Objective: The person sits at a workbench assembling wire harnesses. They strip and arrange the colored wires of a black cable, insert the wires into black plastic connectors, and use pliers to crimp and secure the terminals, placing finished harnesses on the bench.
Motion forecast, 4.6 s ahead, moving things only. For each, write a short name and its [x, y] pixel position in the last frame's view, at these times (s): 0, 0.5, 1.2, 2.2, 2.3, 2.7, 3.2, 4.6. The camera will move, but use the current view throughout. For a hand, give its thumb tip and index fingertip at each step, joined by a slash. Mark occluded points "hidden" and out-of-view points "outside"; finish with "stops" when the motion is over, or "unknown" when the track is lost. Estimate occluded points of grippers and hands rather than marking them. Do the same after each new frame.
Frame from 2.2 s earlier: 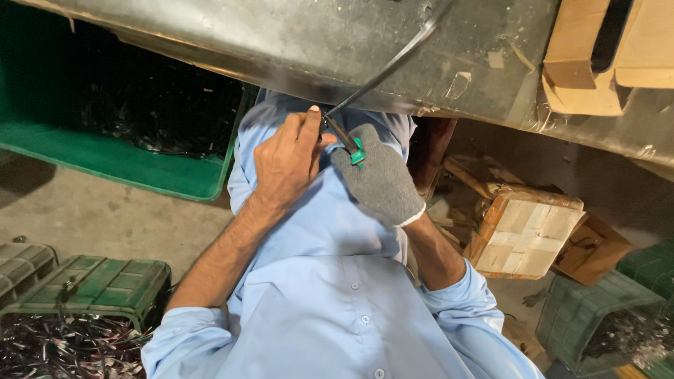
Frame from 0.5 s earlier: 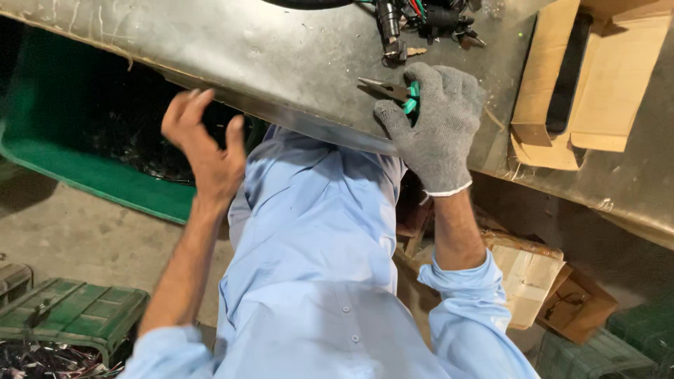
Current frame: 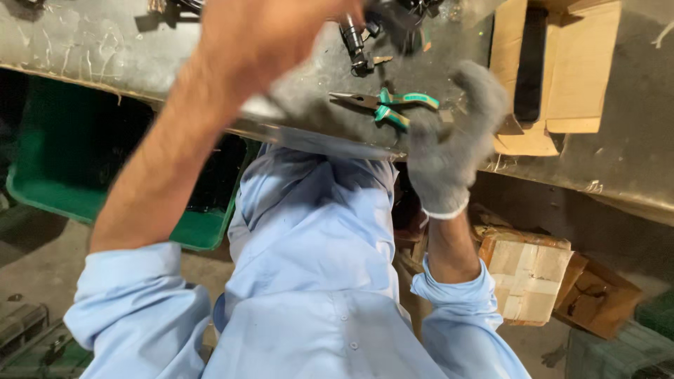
green-handled needle-nose pliers: [385, 106] [385, 106] [385, 106] [385, 106] [385, 106] [385, 106] [381, 194] [342, 194]
black switch with wire harness: hidden [350, 179] [357, 144] [383, 175] [379, 173] [373, 163] [357, 153] [352, 147]
left hand: [330, 9]/[345, 12] [341, 173]/[326, 147] [269, 163]/[264, 113] [337, 201]/[338, 181] [337, 198]/[339, 179] [337, 191]/[340, 175] [331, 194]/[315, 164] [323, 182]/[310, 159]
right hand: [421, 107]/[463, 75] [366, 189]/[361, 178] [345, 197]/[343, 176] [340, 193]/[348, 180] [337, 196]/[351, 167] [341, 176]/[350, 165] [352, 176]/[364, 172] [325, 202]/[339, 187]

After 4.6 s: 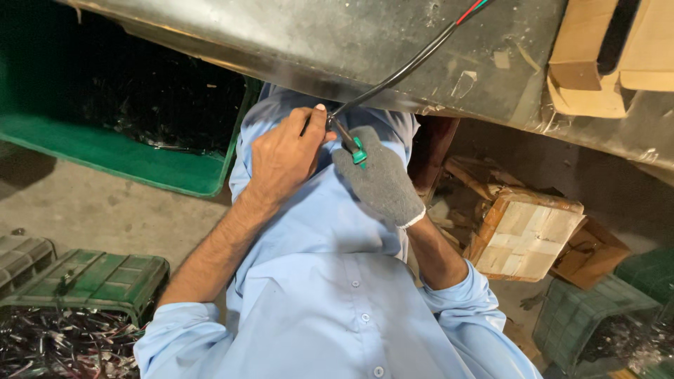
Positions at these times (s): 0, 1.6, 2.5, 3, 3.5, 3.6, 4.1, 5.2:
green-handled needle-nose pliers: [355, 148] [418, 46] [425, 45] stops
black switch with wire harness: hidden hidden hidden [345, 98] [348, 143] [316, 117] [400, 111] [399, 106]
left hand: [335, 134]/[321, 105] [236, 77]/[179, 41] unknown
right hand: [336, 156]/[352, 140] [383, 63]/[417, 25] [411, 32]/outside [395, 128]/[394, 112] [355, 152]/[350, 127] [354, 141]/[351, 120] [366, 129]/[362, 118] [355, 136]/[363, 120]

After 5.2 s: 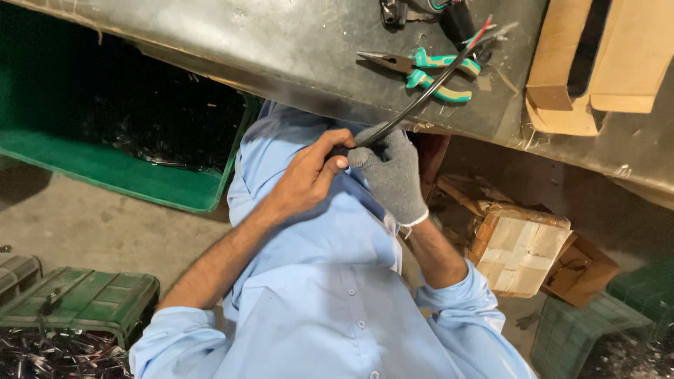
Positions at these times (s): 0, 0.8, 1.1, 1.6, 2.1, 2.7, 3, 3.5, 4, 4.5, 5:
green-handled needle-nose pliers: [416, 68] [348, 154] [356, 159] [353, 166] [347, 162] [340, 150] [356, 156] [350, 158] [400, 76] [407, 77] [407, 77]
black switch with wire harness: [392, 124] [379, 121] [379, 126] [368, 113] [368, 113] [360, 102] [370, 110] [363, 104] hidden hidden hidden
black switch with wire harness: [455, 17] [455, 17] [455, 17] [455, 17] [455, 17] [455, 17] [455, 17] [455, 17] [455, 17] [419, 62] [454, 85]
left hand: [346, 158]/[349, 139] [335, 170]/[326, 147] [330, 168]/[330, 153] [334, 159]/[317, 132] [330, 144]/[321, 120] [332, 141]/[312, 110] [329, 153]/[328, 142] [335, 144]/[316, 121] [236, 76]/[202, 45] [376, 10]/outside [374, 155]/[368, 89]
right hand: [351, 151]/[359, 137] [333, 159]/[333, 128] [346, 161]/[340, 141] [336, 175]/[354, 163] [325, 164]/[343, 154] [323, 150]/[339, 142] [337, 158]/[346, 141] [334, 166]/[339, 143] [366, 94]/[398, 50] [512, 80]/[520, 32] [432, 97]/[407, 92]

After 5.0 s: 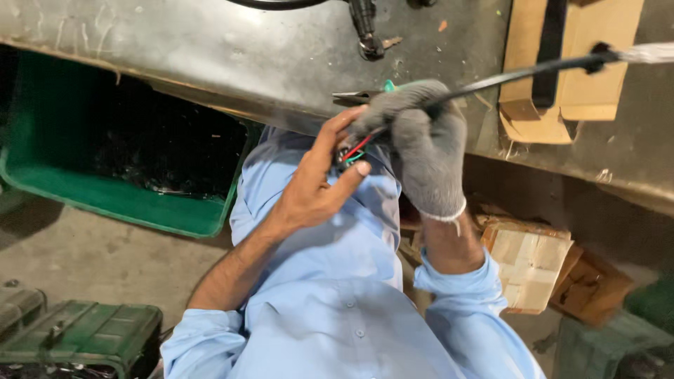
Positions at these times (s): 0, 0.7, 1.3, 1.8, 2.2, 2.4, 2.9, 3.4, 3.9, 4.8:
black switch with wire harness: [432, 103] [348, 159] [337, 158] [403, 136] [427, 149] [423, 162] [403, 192] [322, 157] [381, 140] [395, 162]
left hand: [366, 170]/[356, 111] [299, 157]/[289, 134] [289, 132]/[262, 113] [346, 198]/[349, 178] [331, 185]/[342, 165] [322, 170]/[338, 154] [342, 168]/[331, 171] [257, 95]/[281, 109] [336, 173]/[342, 164] [343, 182]/[350, 168]
right hand: [409, 113]/[389, 111] [372, 171]/[365, 157] [350, 172]/[341, 155] [384, 147]/[375, 155] [412, 164]/[393, 167] [407, 179]/[385, 183] [370, 200]/[353, 202] [330, 184]/[342, 185] [358, 156]/[353, 158] [348, 185]/[355, 169]

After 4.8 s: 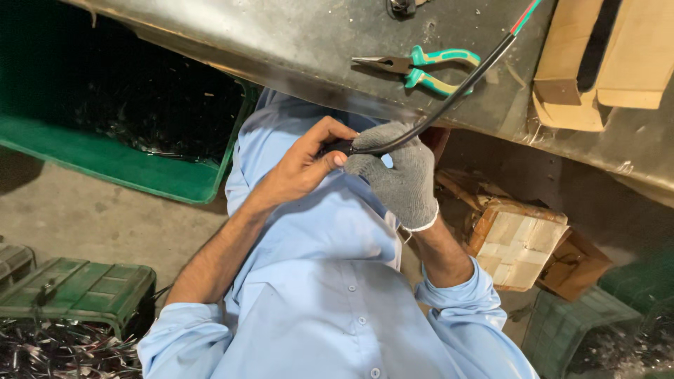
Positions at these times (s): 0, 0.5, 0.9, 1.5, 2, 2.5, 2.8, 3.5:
green-handled needle-nose pliers: [414, 67] [414, 67] [414, 67] [351, 137] [354, 145] [352, 157] [348, 155] [343, 143]
black switch with wire harness: [405, 138] [398, 122] [385, 88] [384, 104] [382, 110] [365, 94] [364, 92] [369, 88]
left hand: [350, 157]/[357, 142] [358, 151]/[364, 131] [334, 127]/[336, 104] [335, 159]/[325, 130] [335, 160]/[327, 138] [338, 152]/[317, 120] [336, 149]/[317, 118] [333, 137]/[318, 100]
right hand: [355, 161]/[364, 144] [353, 145]/[364, 135] [372, 129]/[402, 88] [338, 137]/[334, 106] [337, 149]/[330, 124] [334, 169]/[349, 151] [329, 168]/[348, 153] [315, 147]/[324, 131]

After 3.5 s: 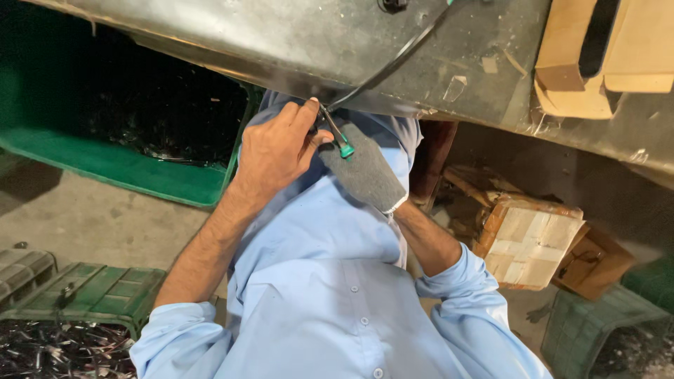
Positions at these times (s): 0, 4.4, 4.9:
green-handled needle-nose pliers: [341, 141] [379, 41] [391, 45]
right hand: [315, 147]/[324, 130] [349, 54]/[372, 6] [352, 56]/[393, 9]

